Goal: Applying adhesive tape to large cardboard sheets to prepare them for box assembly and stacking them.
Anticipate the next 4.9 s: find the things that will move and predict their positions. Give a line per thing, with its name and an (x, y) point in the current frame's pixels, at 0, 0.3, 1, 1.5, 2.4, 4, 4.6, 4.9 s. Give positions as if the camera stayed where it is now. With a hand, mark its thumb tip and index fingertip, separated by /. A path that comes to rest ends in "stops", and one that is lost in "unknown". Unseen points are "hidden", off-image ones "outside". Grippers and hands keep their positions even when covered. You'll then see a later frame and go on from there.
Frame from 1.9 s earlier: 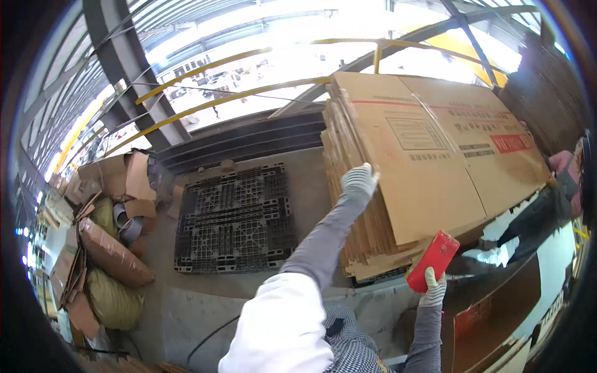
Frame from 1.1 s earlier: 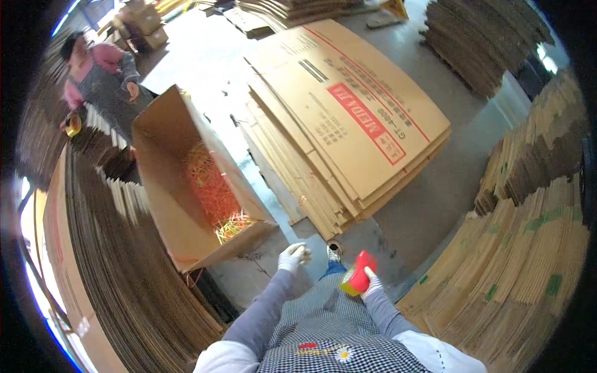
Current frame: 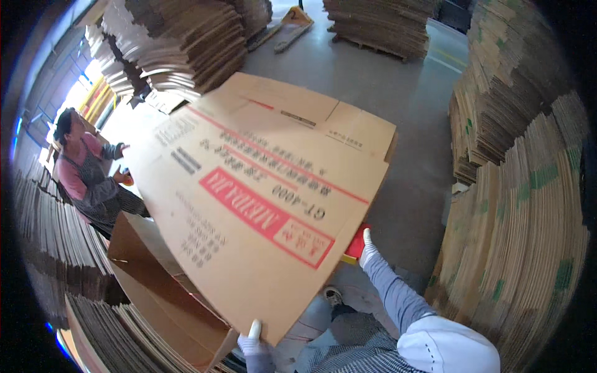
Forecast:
red tape dispenser with yellow roll: (355, 244) (374, 242) (425, 232) (435, 204) (385, 274) (453, 165) (452, 156) (453, 168)
flattened printed cardboard box: (261, 200) (255, 215) (267, 199) (242, 220) (234, 204) (234, 204) (234, 204) (221, 191)
left hand: (262, 322)/(254, 315) (288, 370)/(269, 363) (331, 334)/(333, 331) (336, 268)/(346, 253) (331, 337)/(323, 348) (317, 342)/(327, 362) (344, 235)/(344, 232) (301, 268)/(302, 261)
right hand: (366, 237)/(356, 236) (372, 230)/(362, 231) (423, 226)/(417, 234) (435, 194)/(430, 198) (390, 277)/(381, 254) (455, 171)/(452, 153) (455, 159)/(457, 152) (459, 171)/(459, 166)

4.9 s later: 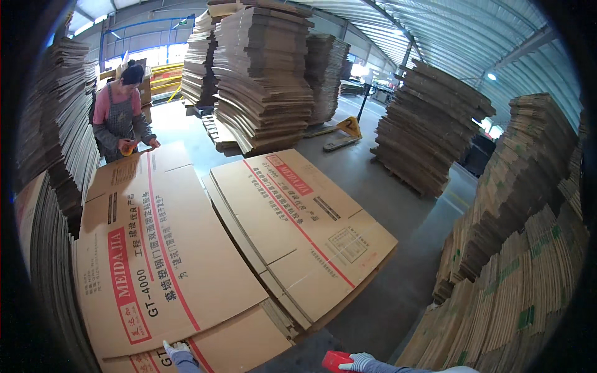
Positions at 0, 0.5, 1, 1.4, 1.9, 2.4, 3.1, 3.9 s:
red tape dispenser with yellow roll: (339, 362) (335, 365) (339, 369) outside outside outside outside (247, 348)
flattened printed cardboard box: (154, 247) (157, 245) (138, 254) (152, 306) (146, 323) (146, 323) (150, 319) (138, 323)
left hand: (161, 342)/(167, 339) (162, 334)/(166, 327) (167, 333)/(169, 332) outside outside outside outside outside
right hand: (341, 367)/(348, 362) (333, 370)/(345, 362) (340, 372)/(346, 367) outside outside outside outside (256, 364)/(252, 345)

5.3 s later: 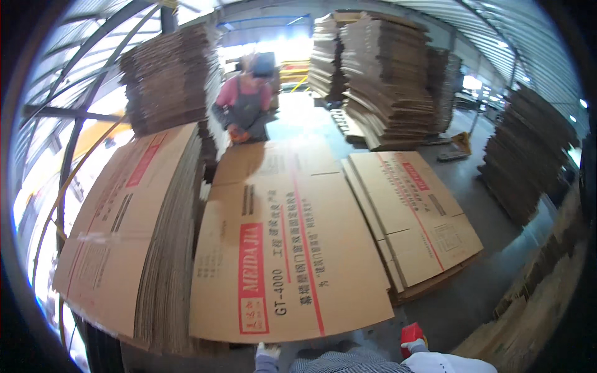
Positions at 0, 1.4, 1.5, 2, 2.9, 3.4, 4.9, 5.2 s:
red tape dispenser with yellow roll: (412, 338) (427, 322) (427, 321) (421, 334) (451, 326) (440, 339) (430, 322) (413, 333)
flattened printed cardboard box: (280, 238) (293, 242) (290, 250) (295, 271) (312, 313) (303, 309) (290, 227) (276, 220)
left hand: (260, 340)/(269, 337) (257, 336)/(266, 329) (264, 333)/(268, 330) (299, 367)/(288, 361) outside outside (275, 308)/(273, 306) (277, 310)/(261, 306)
right hand: (402, 348)/(415, 343) (417, 321)/(424, 320) (420, 321)/(427, 320) (413, 331)/(419, 328) (442, 334)/(447, 329) (430, 344)/(437, 342) (423, 323)/(430, 323) (408, 336)/(413, 333)

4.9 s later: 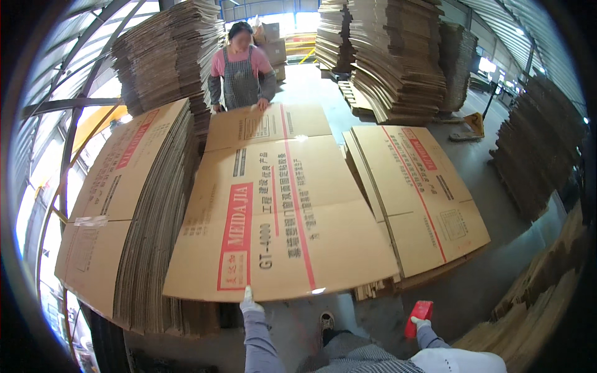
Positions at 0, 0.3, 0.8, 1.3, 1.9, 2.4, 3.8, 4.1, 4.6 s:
red tape dispenser with yellow roll: (419, 319) (398, 329) (397, 343) (415, 323) (342, 230) (295, 211) (345, 189) (300, 219) (291, 218)
flattened printed cardboard box: (271, 200) (236, 185) (261, 294) (268, 211) stops
flattened printed cardboard box: hidden hidden (284, 182) (288, 210) (282, 223) stops
left hand: (246, 288)/(246, 285) (211, 298)/(201, 290) (332, 296)/(329, 278) (307, 305)/(305, 293) (318, 236)/(340, 242) (280, 203)/(289, 202) (230, 220)/(234, 220) (273, 221)/(290, 223) (280, 219)/(286, 218)
right hand: (410, 319)/(419, 319) (393, 331)/(399, 328) (390, 344)/(395, 341) (412, 322)/(413, 322) (350, 234)/(343, 234) (300, 215)/(302, 210) (333, 205)/(336, 199) (298, 215)/(308, 216) (292, 215)/(300, 217)

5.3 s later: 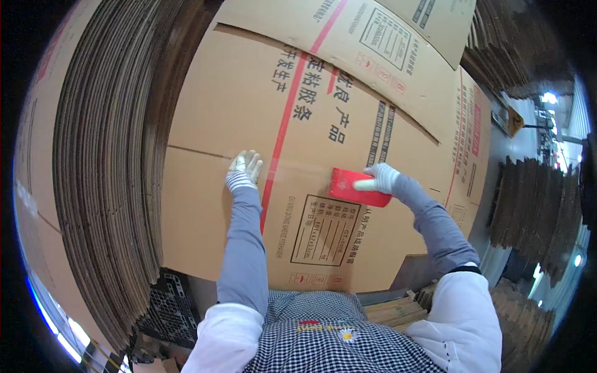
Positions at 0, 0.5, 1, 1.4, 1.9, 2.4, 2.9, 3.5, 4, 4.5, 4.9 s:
red tape dispenser with yellow roll: (359, 187) (420, 199) (421, 271) (416, 283) (397, 253) (343, 294) (200, 356) (176, 344) (136, 331) (177, 334) (322, 303)
flattened printed cardboard box: (382, 33) (382, 33) (403, 15) (431, 39) (357, 127) (329, 151) hidden (44, 191) (43, 142) hidden hidden
left hand: (238, 156)/(243, 153) (245, 154)/(250, 150) (333, 90)/(338, 96) (330, 133)/(325, 125) (273, 268)/(274, 263) (267, 300)/(252, 286) unknown
right hand: (359, 191)/(367, 182) (401, 205)/(403, 200) (430, 269)/(426, 269) (415, 281)/(416, 279) (394, 254)/(399, 254) (404, 268)/(394, 257) (227, 367)/(203, 340) (179, 354)/(173, 334) (141, 344)/(137, 324) (184, 348)/(179, 326) (326, 304)/(319, 297)

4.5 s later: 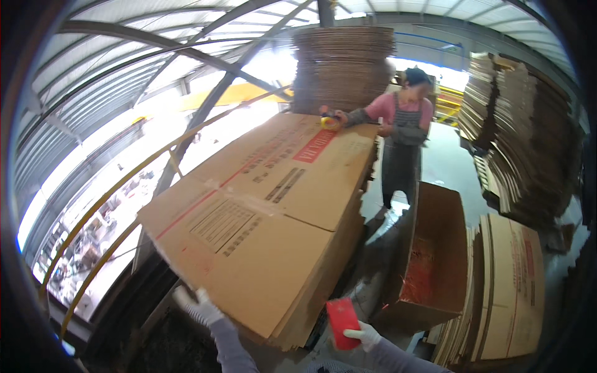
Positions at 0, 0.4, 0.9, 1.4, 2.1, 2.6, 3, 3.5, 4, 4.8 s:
red tape dispenser with yellow roll: (343, 324) (427, 350) outside outside outside outside (500, 353) (501, 348) (500, 348) (494, 355)
string-tied bundle of flattened boxes: (511, 284) (511, 284) (527, 287) (519, 288) (532, 287) (528, 279) (526, 284) (521, 284) (522, 287) (520, 292)
left hand: (198, 290)/(182, 288) (406, 292)/(402, 278) (472, 349)/(468, 349) (468, 352)/(463, 355) (485, 338)/(483, 335) (487, 329)/(488, 325) (489, 326)/(488, 326) (492, 326)/(490, 327) stops
right hand: (346, 332)/(342, 324) (431, 346)/(424, 349) outside outside outside outside (501, 355)/(499, 356) (501, 348)/(500, 349) (500, 348)/(499, 350) (494, 355)/(493, 357)

